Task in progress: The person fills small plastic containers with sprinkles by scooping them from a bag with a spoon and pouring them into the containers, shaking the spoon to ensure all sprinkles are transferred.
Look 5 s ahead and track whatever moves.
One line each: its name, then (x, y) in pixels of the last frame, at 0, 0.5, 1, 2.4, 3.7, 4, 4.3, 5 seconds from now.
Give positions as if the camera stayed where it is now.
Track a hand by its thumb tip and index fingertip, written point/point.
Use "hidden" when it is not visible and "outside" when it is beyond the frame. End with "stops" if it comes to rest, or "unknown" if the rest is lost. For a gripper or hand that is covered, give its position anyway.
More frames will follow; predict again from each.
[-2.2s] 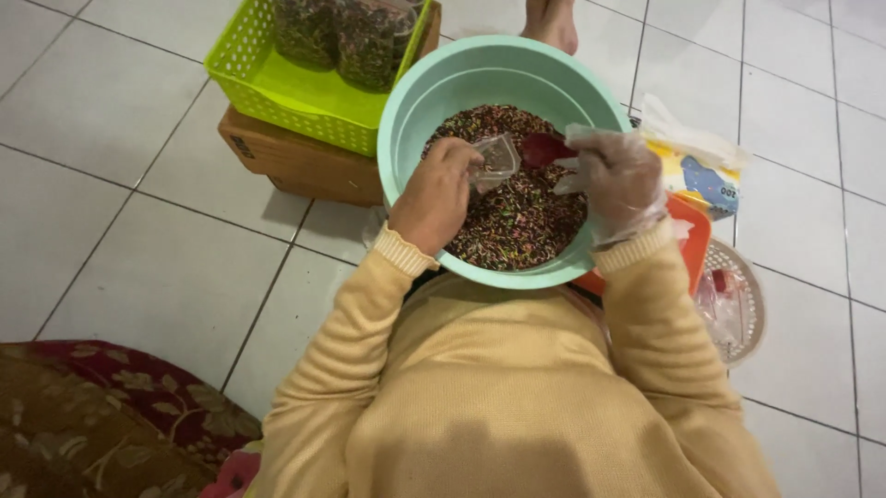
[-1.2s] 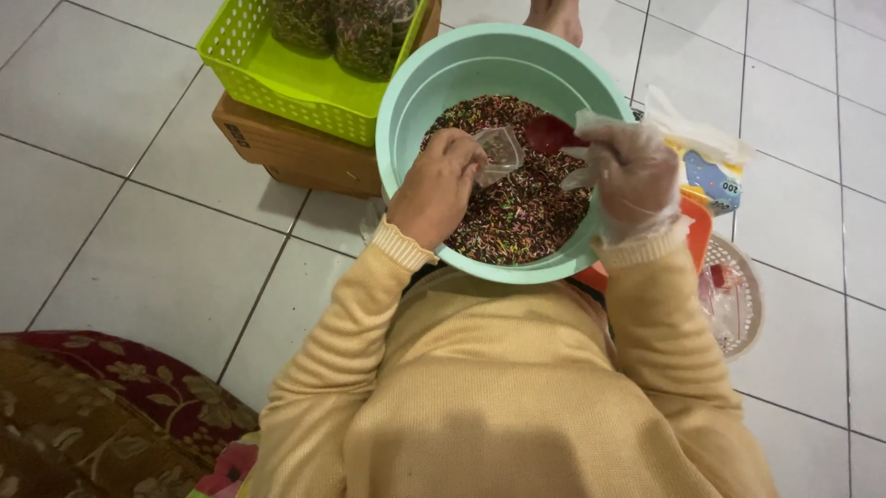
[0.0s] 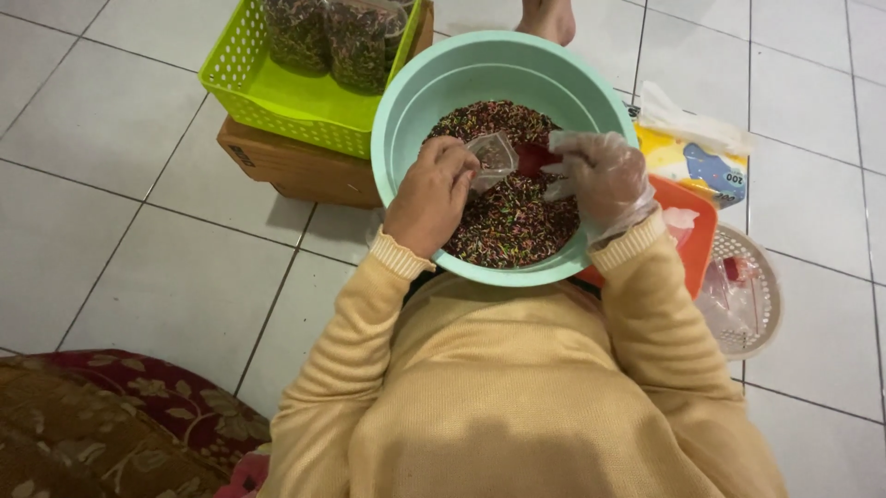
dark red plastic spoon: (534, 158) (549, 124) (532, 157) (538, 160) (544, 150) (557, 130) (547, 138) (540, 145)
right hand: (552, 160)/(539, 148) (589, 134)/(573, 119) (545, 157)/(534, 148) (565, 148)/(554, 142) (574, 146)/(559, 134) (605, 143)/(588, 134) (592, 143)/(572, 133) (581, 150)/(567, 131)

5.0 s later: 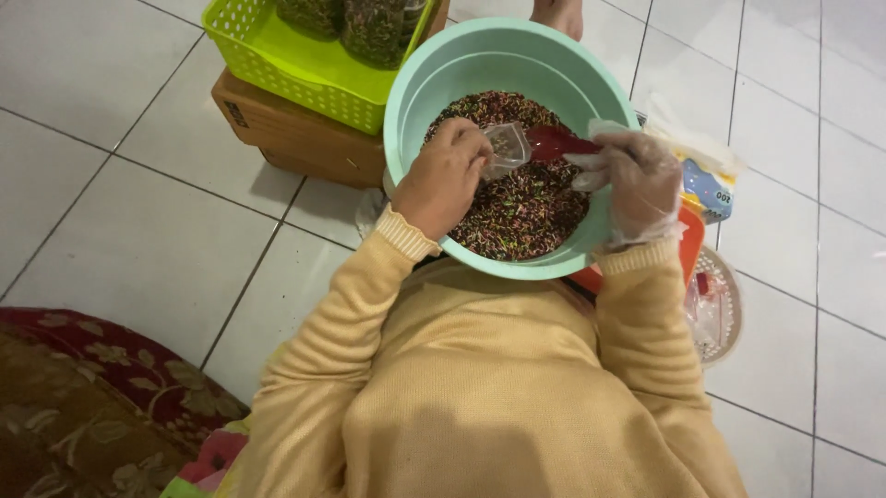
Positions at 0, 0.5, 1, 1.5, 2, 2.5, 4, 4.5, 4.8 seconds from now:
dark red plastic spoon: (556, 142) (564, 126) (544, 158) (568, 127) (551, 146) (546, 157) (562, 150) (573, 124) (555, 157)
right hand: (597, 152)/(585, 132) (607, 139)/(594, 128) (575, 155)/(562, 143) (622, 144)/(608, 138) (588, 147)/(574, 135) (588, 154)/(571, 138) (608, 144)/(595, 129) (618, 154)/(605, 144) (586, 152)/(570, 151)

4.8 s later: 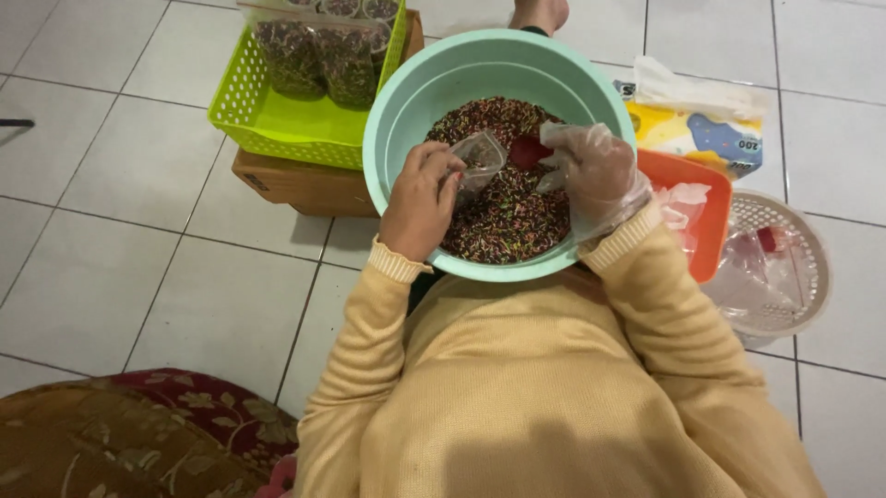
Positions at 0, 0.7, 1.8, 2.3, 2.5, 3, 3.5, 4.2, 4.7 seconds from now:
dark red plastic spoon: (529, 152) (533, 146) (532, 148) (518, 118) (535, 129) (530, 147) (522, 114) (528, 152) (541, 122)
right hand: (557, 140)/(542, 142) (573, 134)/(557, 129) (560, 139)/(544, 131) (570, 119)/(547, 116) (561, 121)/(542, 122) (588, 128)/(569, 121) (576, 117)/(558, 113) (554, 139)/(536, 130) (612, 110)/(582, 113)

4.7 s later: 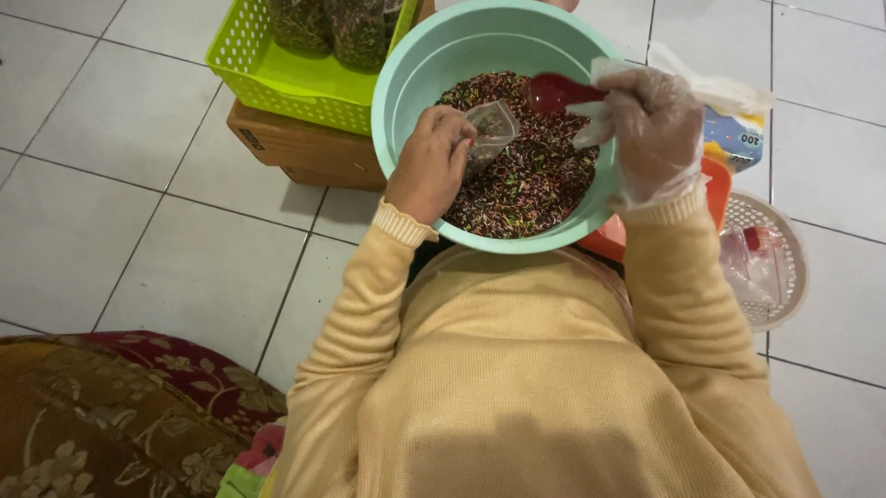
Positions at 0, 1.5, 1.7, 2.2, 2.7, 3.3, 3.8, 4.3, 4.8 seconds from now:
dark red plastic spoon: (559, 94) (551, 88) (531, 92) (532, 128) (538, 117) (543, 102) (535, 131) (545, 86) (539, 125)
right hand: (632, 87)/(602, 87) (614, 92)/(593, 84) (584, 101)/(563, 94) (558, 122)/(540, 112) (583, 114)/(561, 99) (588, 96)/(565, 91) (577, 106)/(556, 107) (606, 88)/(580, 86) (550, 113)/(539, 117)

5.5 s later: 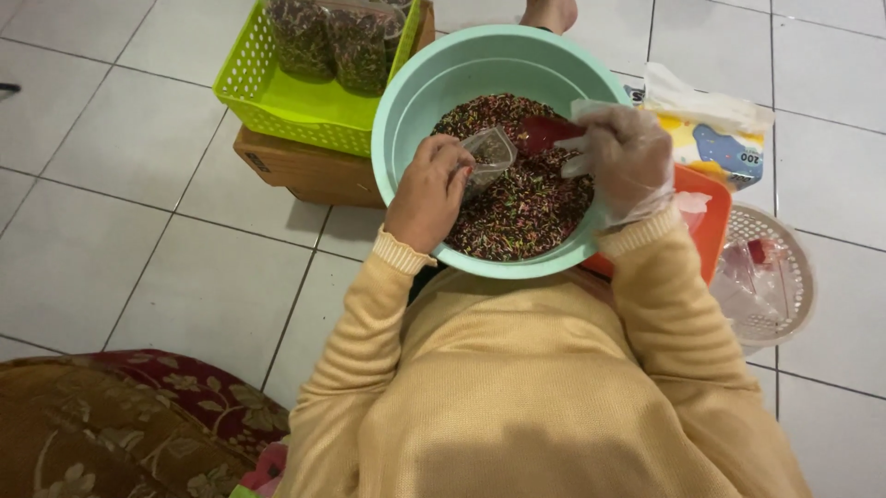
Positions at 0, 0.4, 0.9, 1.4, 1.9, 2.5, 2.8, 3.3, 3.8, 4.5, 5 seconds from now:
dark red plastic spoon: (550, 133) (521, 120) (534, 151) (544, 138) (552, 117) (534, 139) (537, 143) (547, 137) (533, 112) (545, 139) (523, 125)
right hand: (584, 132)/(560, 117) (577, 128)/(563, 125) (549, 144)/(535, 140) (582, 127)/(566, 115) (597, 117)/(581, 112) (548, 153)/(551, 148) (552, 131)/(548, 125) (574, 122)/(561, 114) (576, 136)/(556, 128) (577, 127)/(570, 116) (579, 129)/(552, 125)

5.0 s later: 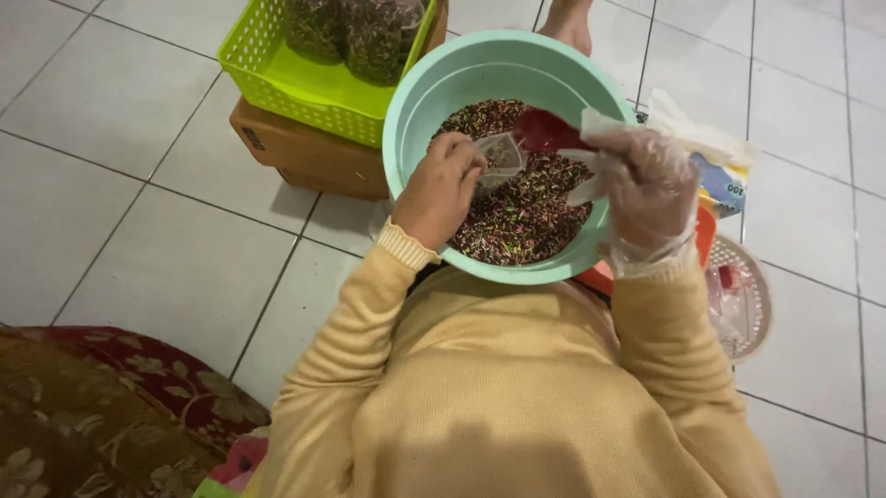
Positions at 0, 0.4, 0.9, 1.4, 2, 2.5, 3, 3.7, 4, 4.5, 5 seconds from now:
dark red plastic spoon: (548, 133) (545, 141) (548, 144) (542, 126) (543, 152) (542, 125) (576, 104) (554, 155) (564, 152) (563, 127) (559, 155)
right hand: (603, 143)/(576, 136) (570, 150)/(556, 141) (588, 139)/(575, 124) (595, 142)/(574, 138) (570, 151)/(555, 141) (590, 143)/(565, 132) (608, 34)/outside (612, 136)/(625, 119) (610, 154)/(604, 138) (612, 140)/(588, 136) (589, 154)/(575, 150)

